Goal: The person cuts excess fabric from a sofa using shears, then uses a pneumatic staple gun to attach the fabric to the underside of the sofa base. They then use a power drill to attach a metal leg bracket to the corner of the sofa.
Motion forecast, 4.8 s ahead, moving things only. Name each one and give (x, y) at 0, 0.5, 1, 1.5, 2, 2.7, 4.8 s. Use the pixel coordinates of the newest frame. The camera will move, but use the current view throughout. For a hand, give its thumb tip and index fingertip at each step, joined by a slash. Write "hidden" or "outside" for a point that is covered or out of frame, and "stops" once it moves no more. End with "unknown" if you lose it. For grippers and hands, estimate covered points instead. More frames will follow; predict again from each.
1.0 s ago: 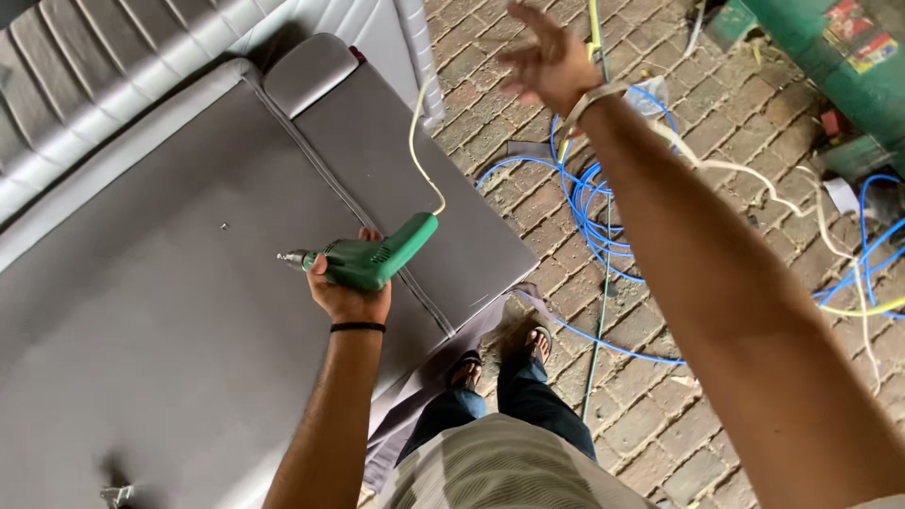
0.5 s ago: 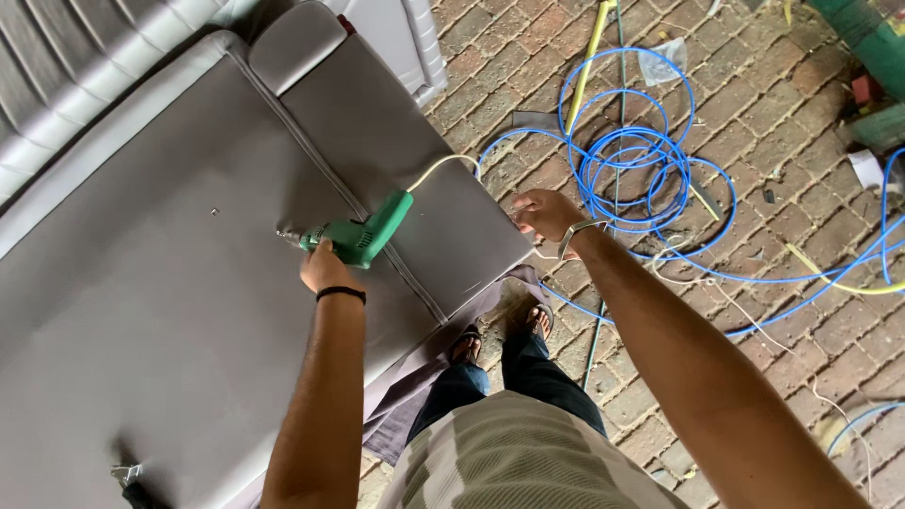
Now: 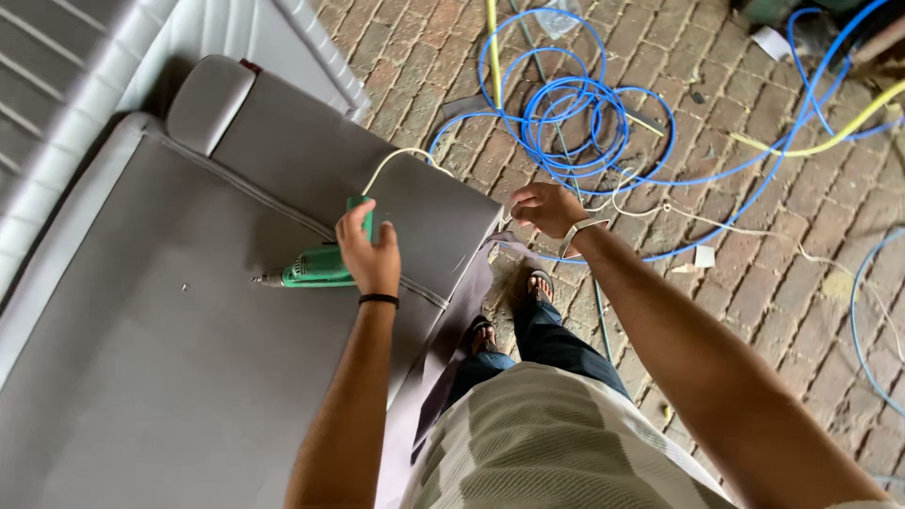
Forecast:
green electric drill: (328, 263) (345, 248) stops
left hand: (384, 225)/(372, 205) (597, 247)/(602, 239) (836, 305)/(838, 302) outside outside outside outside
right hand: (518, 215)/(515, 200) (777, 291)/(771, 274) outside outside outside outside unknown

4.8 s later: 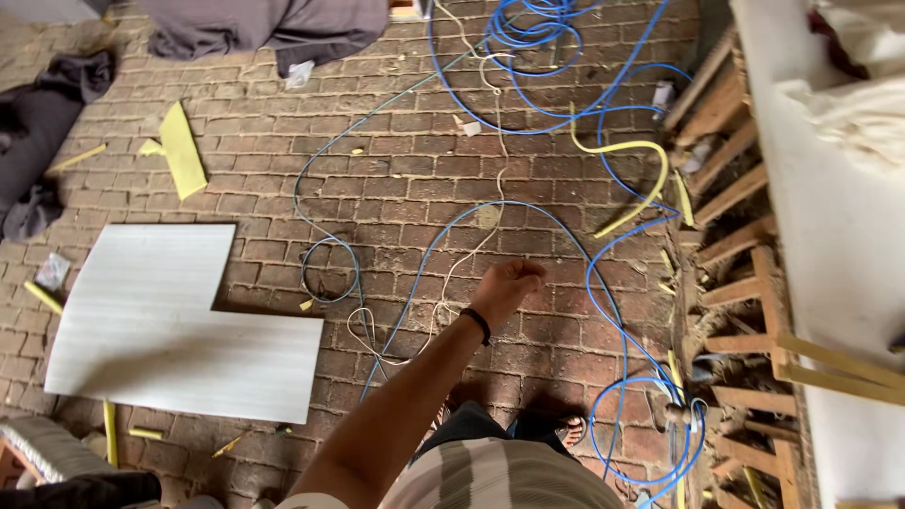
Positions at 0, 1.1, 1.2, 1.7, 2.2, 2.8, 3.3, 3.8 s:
teal and black pneumatic staple gun: hidden (381, 125) (373, 108) (339, 18) outside outside outside outside
light blue air hose: (509, 202) (440, 105) (438, 97) (369, 51) outside outside outside outside
left hand: (538, 281)/(543, 276) (389, 150)/(382, 108) (380, 127)/(373, 88) (339, 35)/(336, 7) outside outside outside outside

